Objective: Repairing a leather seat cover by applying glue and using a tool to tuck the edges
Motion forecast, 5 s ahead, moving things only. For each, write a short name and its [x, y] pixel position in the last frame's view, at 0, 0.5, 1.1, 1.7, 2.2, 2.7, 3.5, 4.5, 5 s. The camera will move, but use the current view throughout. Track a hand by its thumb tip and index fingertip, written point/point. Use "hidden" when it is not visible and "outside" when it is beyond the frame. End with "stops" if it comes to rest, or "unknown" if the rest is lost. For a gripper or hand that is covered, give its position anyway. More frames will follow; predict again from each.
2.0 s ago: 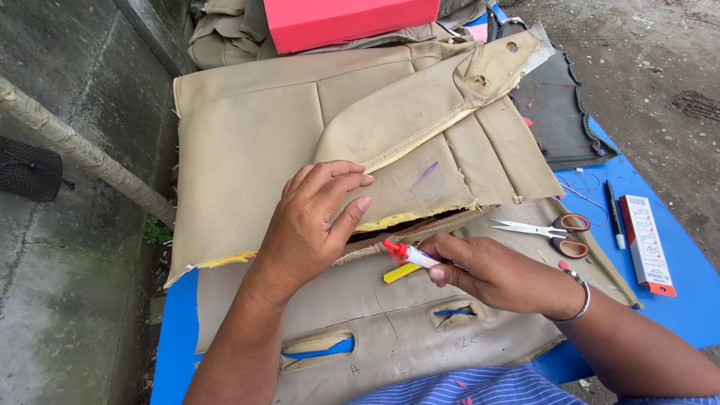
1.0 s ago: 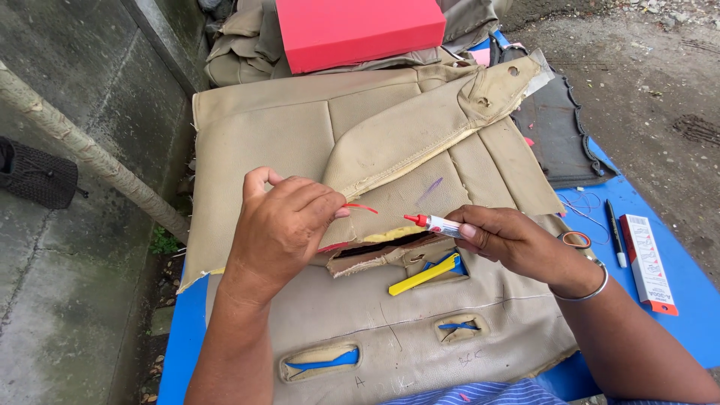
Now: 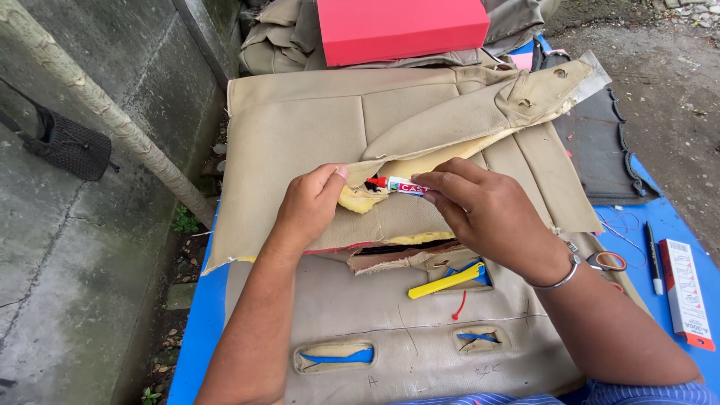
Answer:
glue tube with red nozzle: [407, 187] [370, 184] [374, 193] [372, 188] [378, 181] [370, 191] [386, 177] [400, 203] [397, 211]
left hand: [340, 173]/[351, 178] [336, 167]/[347, 186] [340, 169]/[348, 189] [335, 174]/[344, 192] [336, 175]/[344, 193] [335, 176]/[344, 195] [336, 176]/[345, 190] [340, 173]/[351, 188] [342, 173]/[351, 193]
right hand: [426, 194]/[416, 183] [396, 198]/[379, 188] [375, 204]/[368, 193] [377, 208]/[370, 200] [383, 203]/[376, 193] [375, 206]/[370, 197] [391, 196]/[386, 188] [392, 201]/[390, 195] [387, 209]/[387, 206]

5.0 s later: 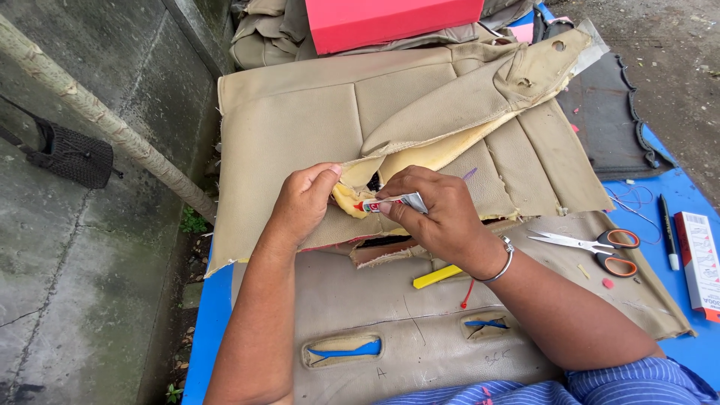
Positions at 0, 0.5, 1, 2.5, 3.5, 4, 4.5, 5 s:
glue tube with red nozzle: [391, 204] [409, 184] [398, 154] [449, 165] [526, 145] [576, 259] [568, 263] [568, 263]
yellow utility knife: [439, 276] [439, 276] [439, 276] [439, 276] [439, 276] [439, 276] [446, 273] [531, 244]
left hand: [335, 167]/[347, 187] [333, 167]/[346, 176] [329, 165]/[342, 178] [338, 175]/[348, 185] [336, 176]/[348, 181] [349, 181]/[355, 178] [362, 213]/[371, 173] [364, 206]/[374, 170]
right hand: [381, 202]/[381, 199] [401, 186]/[399, 181] [398, 180]/[389, 171] [433, 163]/[431, 164] [516, 136]/[506, 136] [587, 258]/[578, 251] [467, 269]/[451, 254] [503, 261]/[505, 250]

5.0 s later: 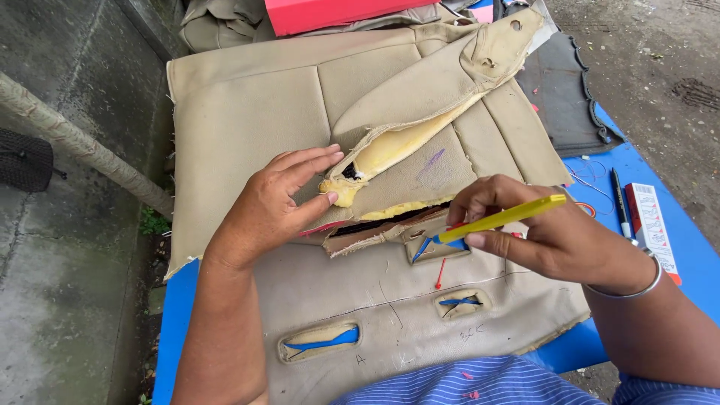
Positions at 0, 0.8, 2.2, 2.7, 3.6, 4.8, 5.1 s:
yellow utility knife: [501, 219] [330, 79] [354, 103] [358, 131] [381, 149] [377, 119] [341, 175]
long curved beige leather piece: [422, 104] [404, 109] [417, 86] [415, 90] [403, 96] [397, 100] [395, 103]
left hand: [333, 194]/[341, 155] [286, 181]/[300, 155] [318, 126]/[324, 105] [321, 137]/[325, 128] [328, 142]/[337, 139] [312, 176]/[315, 169] [289, 193]/[315, 173]
right hand: [473, 240]/[474, 228] [337, 100]/[338, 82] [354, 115]/[357, 99] [355, 148]/[346, 127] [392, 149]/[381, 141] [353, 116]/[345, 132] [315, 189]/[316, 182]

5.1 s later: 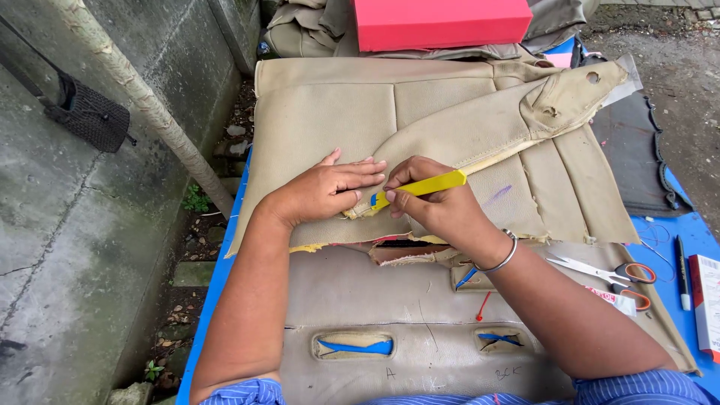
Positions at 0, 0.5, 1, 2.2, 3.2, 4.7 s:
yellow utility knife: [421, 188] [397, 202] [427, 190] [464, 165] [479, 171] [511, 147]
long curved beige leather piece: [478, 129] [477, 134] [477, 130] [484, 127] [490, 120] [482, 133]
left hand: [358, 196]/[385, 182] [363, 202]/[386, 183] [362, 203]/[389, 181] [397, 171]/[400, 159] [441, 195]/[439, 162] [437, 187]/[443, 177]
right hand: [389, 196]/[391, 190] [371, 205]/[372, 204] [404, 190]/[406, 193] [444, 169]/[447, 167] [490, 173]/[480, 156] [486, 142]/[490, 150]

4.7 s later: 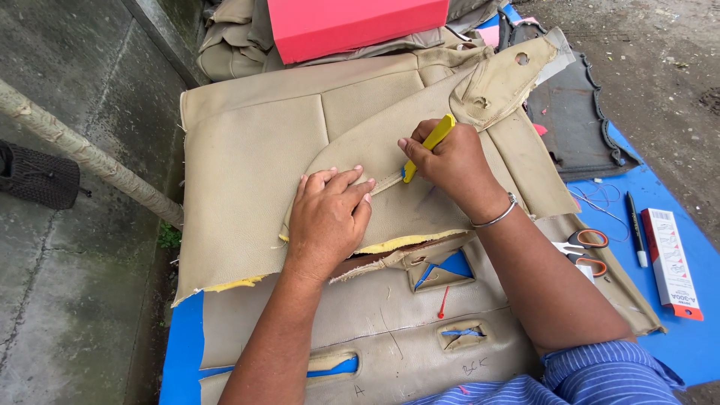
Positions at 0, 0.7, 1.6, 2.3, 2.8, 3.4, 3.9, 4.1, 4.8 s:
yellow utility knife: [430, 144] [420, 153] [425, 160] [477, 128] [414, 165] [449, 141] [447, 141] [444, 147] [489, 121]
long curved beige leather piece: [399, 135] [396, 132] [401, 133] [383, 141] [370, 145] [371, 144] [346, 150] stops
left hand: [365, 198]/[372, 185] [362, 201]/[371, 187] [352, 195]/[361, 184] [341, 198]/[353, 180] [380, 188]/[376, 183] [379, 187]/[376, 181] [394, 178]/[386, 157] [398, 189]/[397, 169] [402, 189]/[395, 172]
right hand: [405, 144]/[411, 150] [393, 155]/[399, 157] [398, 168]/[404, 164] [437, 132]/[440, 125] [389, 169]/[394, 166] [427, 147]/[433, 144] [419, 156]/[421, 145] [416, 162]/[419, 156] [465, 139]/[465, 134]

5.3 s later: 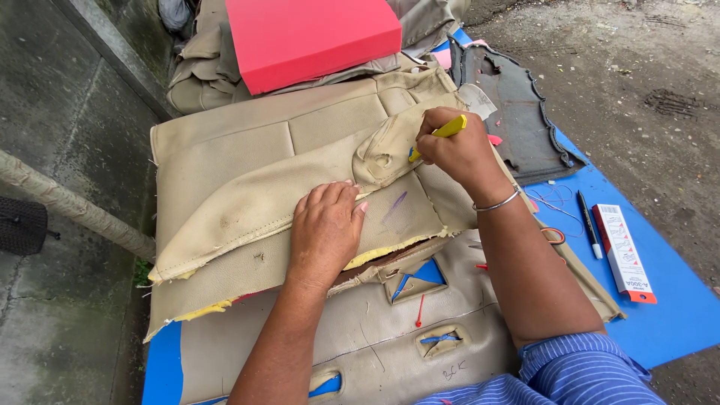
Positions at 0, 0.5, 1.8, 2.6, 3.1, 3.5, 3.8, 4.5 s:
yellow utility knife: [443, 132] [426, 143] [435, 139] [481, 114] [453, 142] [492, 102] [440, 154] [436, 155]
long curved beige leather piece: [313, 175] [276, 191] [278, 189] [280, 187] [280, 188] [279, 190] stops
left hand: [364, 207]/[357, 191] [388, 208]/[371, 181] [426, 198]/[406, 180] [422, 198]/[406, 179] [420, 198]/[405, 179] stops
right hand: [422, 150]/[420, 148] [402, 155]/[401, 148] [416, 152]/[418, 148] [467, 121]/[468, 119] [439, 153]/[441, 140] [472, 94]/[475, 112] [435, 157]/[427, 149] [425, 161]/[423, 150]

